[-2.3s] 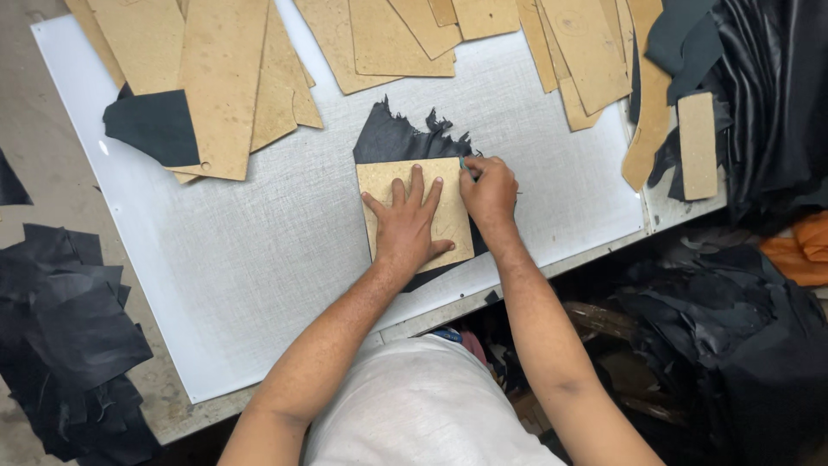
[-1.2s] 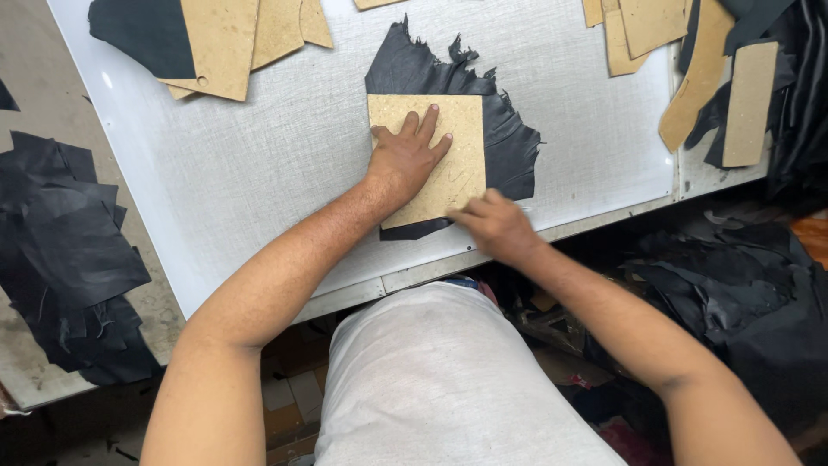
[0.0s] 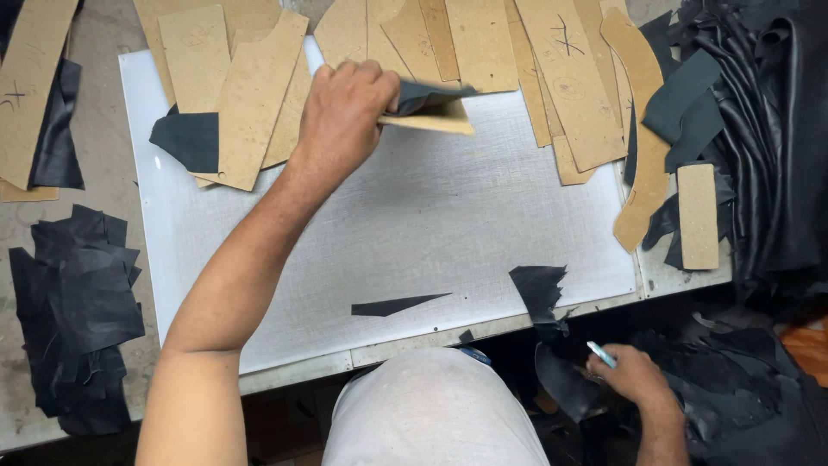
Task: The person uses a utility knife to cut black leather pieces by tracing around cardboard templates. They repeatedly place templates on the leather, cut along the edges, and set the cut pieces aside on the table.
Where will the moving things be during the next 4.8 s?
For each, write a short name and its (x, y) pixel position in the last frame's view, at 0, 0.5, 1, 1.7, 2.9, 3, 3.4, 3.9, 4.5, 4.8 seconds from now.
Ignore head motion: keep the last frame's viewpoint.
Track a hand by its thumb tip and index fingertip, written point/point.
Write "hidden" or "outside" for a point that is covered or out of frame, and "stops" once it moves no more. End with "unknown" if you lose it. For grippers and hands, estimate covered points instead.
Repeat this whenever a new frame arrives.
teal utility knife: (602, 355) (570, 245) (630, 179) stops
square cardboard template: (427, 122) (393, 107) (393, 107) (393, 107) (393, 107) (393, 107) (393, 107) hidden hidden hidden
square dark leather piece: (427, 95) (390, 71) stops
thin tapered leather sliver: (395, 306) (418, 301) hidden hidden hidden hidden hidden hidden hidden hidden
large ragged black leather hide: hidden hidden (778, 423) (783, 455) (437, 210) (431, 224) (467, 234) (395, 201) (402, 204) (407, 207)
left hand: (381, 118)/(383, 112) (414, 323)/(401, 315) (424, 302)/(433, 290) (422, 323)/(433, 315) (404, 306)/(402, 286) (398, 284)/(364, 246) (290, 228)/(296, 218) (221, 279)/(236, 268) (241, 306)/(228, 319) (217, 322)/(200, 312)
right hand: (589, 358)/(595, 354) (558, 245)/(563, 237) (456, 292)/(477, 255) outside (415, 273)/(419, 241) (429, 284)/(420, 257) (631, 171)/(612, 149) (576, 219)/(551, 209) (557, 217)/(570, 215) (568, 214)/(579, 216)

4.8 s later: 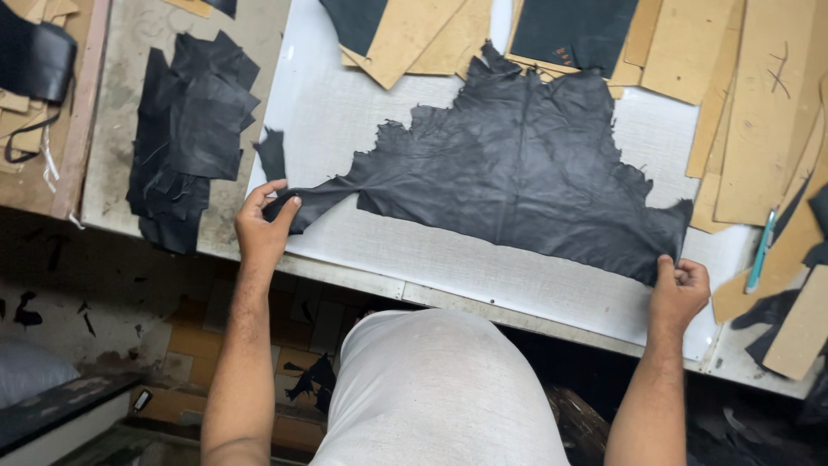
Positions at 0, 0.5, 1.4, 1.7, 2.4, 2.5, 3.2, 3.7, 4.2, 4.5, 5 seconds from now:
teal utility knife: (761, 252) (761, 252) (761, 252) (761, 252) (761, 252) (761, 252) (761, 252) (757, 250) (766, 259) (735, 285) (646, 268)
large ragged black leather hide: (517, 175) (510, 174) (500, 190) (490, 192) (490, 189) stops
left hand: (300, 200)/(289, 184) (366, 181)/(346, 175) (414, 197)/(388, 147) (567, 305)/(584, 246) (604, 340)/(627, 267) (594, 363)/(628, 299) (379, 180)/(357, 146) (366, 178)/(363, 156) (394, 180)/(385, 150) (590, 226)/(569, 165) (421, 176)/(389, 122)
right hand: (665, 257)/(675, 264) (661, 249)/(668, 246) (654, 252)/(661, 260) (653, 252)/(657, 259) (659, 265)/(667, 257) (662, 264)/(666, 256) (657, 264)/(669, 256) (740, 295)/(752, 288) (756, 289)/(761, 278) (728, 294)/(724, 276) (650, 272)/(651, 252)

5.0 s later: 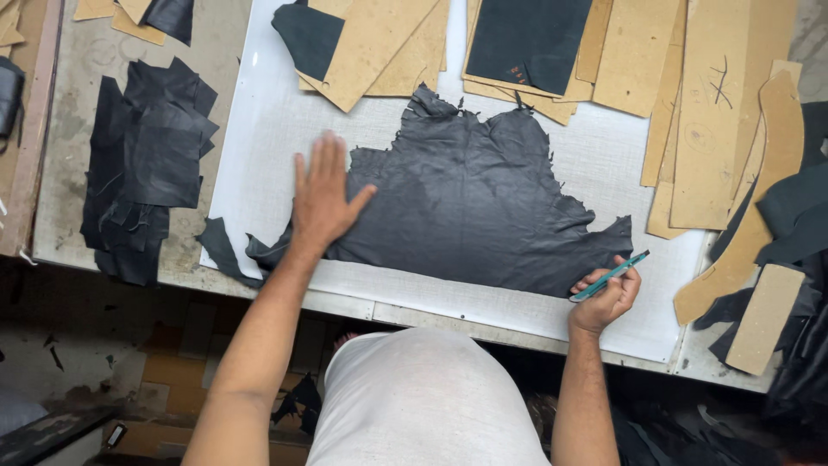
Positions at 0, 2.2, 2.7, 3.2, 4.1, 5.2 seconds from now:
teal utility knife: (609, 276) (598, 267) (601, 270) (599, 275) (510, 290) (530, 263)
rounded shield-shaped cardboard template: hidden (450, 32) (454, 34) (240, 55) (397, 276) (447, 213)
left hand: (387, 194)/(352, 142) outside (457, 14)/outside (137, 60)/(127, 21) (427, 244)/(441, 219) (383, 217)/(382, 190)
right hand: (614, 278)/(615, 259) (600, 274)/(596, 252) (601, 275)/(599, 251) (609, 270)/(606, 247) (483, 289)/(481, 262) (500, 254)/(525, 232)

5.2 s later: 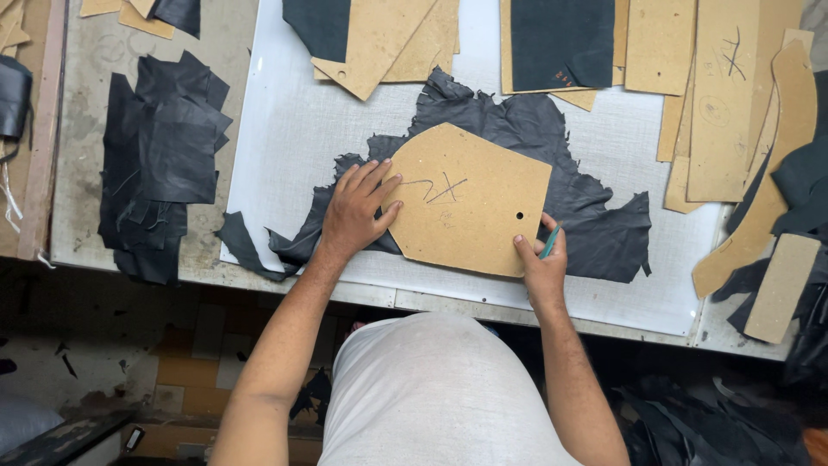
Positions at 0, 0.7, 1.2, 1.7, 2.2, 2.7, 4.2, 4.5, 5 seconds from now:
teal utility knife: (550, 243) (546, 283) (547, 287) (551, 278) (418, 204) (392, 168) (594, 175) (555, 169) (533, 303)
left hand: (399, 205)/(398, 178) (407, 259)/(392, 176) (407, 262)/(393, 180) (413, 261)/(396, 176) (503, 229)/(471, 197) (508, 229)/(471, 187) (497, 239)/(468, 181) (498, 251)/(484, 171) (492, 250)/(485, 172)
right hand: (517, 237)/(541, 214) (517, 272)/(527, 259) (520, 272)/(526, 260) (530, 270)/(537, 255) (434, 208)/(419, 199) (426, 215)/(406, 225) (585, 176)/(583, 163) (551, 173)/(556, 163) (527, 291)/(531, 278)

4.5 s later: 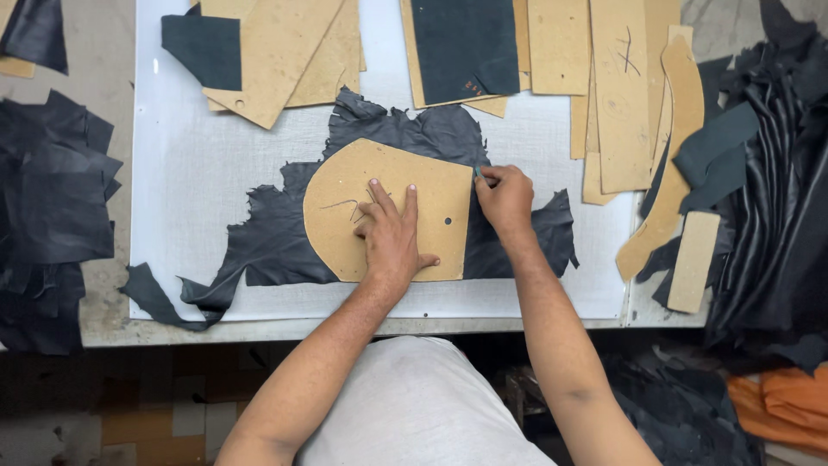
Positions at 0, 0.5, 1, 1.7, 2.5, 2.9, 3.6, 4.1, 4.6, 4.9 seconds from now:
teal utility knife: (481, 175) (475, 310) (349, 284) (443, 278) (412, 287) (349, 262) (362, 288) (525, 346) (534, 339) (551, 316)
large ragged black leather hide: (414, 133) (414, 133) (414, 133) (429, 133) (265, 236) (276, 242) (272, 236) (490, 369) hidden hidden
rounded shield-shaped cardboard template: (388, 214) (388, 214) (388, 214) (388, 214) (388, 214) (388, 214) (388, 214) (391, 216) (428, 192) hidden
rounded dark leather piece: hidden hidden hidden hidden hidden hidden hidden hidden (432, 143) (470, 71)
left hand: (435, 263)/(410, 185) (429, 263)/(412, 186) (354, 243)/(394, 194) (368, 107)/(362, 89) (253, 268)/(247, 249) (281, 254)/(253, 252) (269, 252)/(247, 247) (380, 237)/(334, 178) (368, 186)/(364, 165) (409, 99)/(430, 63)
right hand: (478, 179)/(482, 169) (468, 299)/(470, 286) (368, 292)/(352, 279) (446, 291)/(447, 268) (395, 291)/(393, 273) (354, 272)/(344, 242) (376, 306)/(361, 286) (502, 364)/(516, 338) (513, 335)/(519, 318) (532, 315)/(536, 299)

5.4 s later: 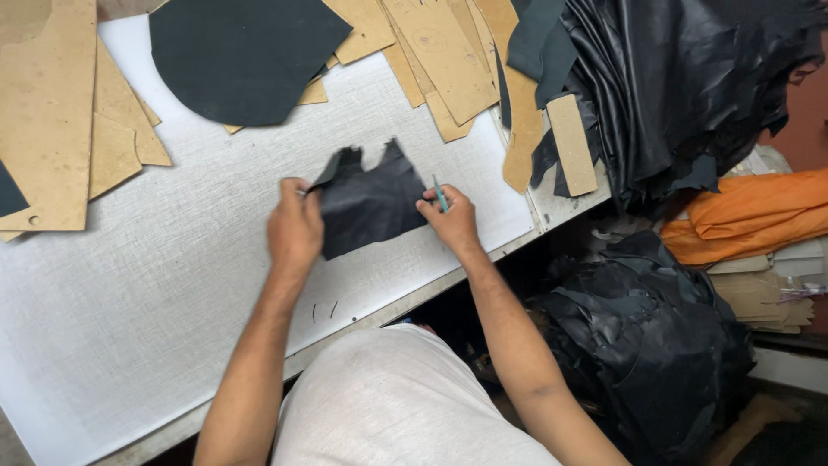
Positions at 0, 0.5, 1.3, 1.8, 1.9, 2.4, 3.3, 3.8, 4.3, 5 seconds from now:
teal utility knife: (441, 195) (597, 179) (372, 225) (370, 244) (343, 228) (357, 237) (381, 252) (412, 225) (250, 249) (340, 199)
jagged black leather offcut: (369, 203) (265, 243) (234, 233) stops
narrow rectangular cardboard template: (571, 145) (578, 143) (288, 271) (295, 273) (292, 274) (292, 277) (261, 261) (270, 250) (261, 251) (261, 251)
rectangular black leather strip: hidden hidden hidden hidden hidden hidden (324, 260) (353, 261) stops
left hand: (313, 199)/(304, 194) (241, 288)/(189, 269) (268, 327)/(260, 315) (273, 321)/(268, 313) (291, 319)/(281, 306) (325, 312)/(303, 293) (293, 266)/(295, 236) (312, 249)/(307, 222) (323, 281)/(293, 254) (320, 279)/(291, 252)
right hand: (423, 203)/(431, 196) (566, 184)/(594, 170) (346, 241)/(339, 224) (358, 246)/(356, 234) (340, 243)/(333, 227) (296, 265)/(275, 261) (378, 257)/(375, 243) (390, 244)/(393, 226) (258, 248)/(240, 240) (346, 204)/(338, 192)

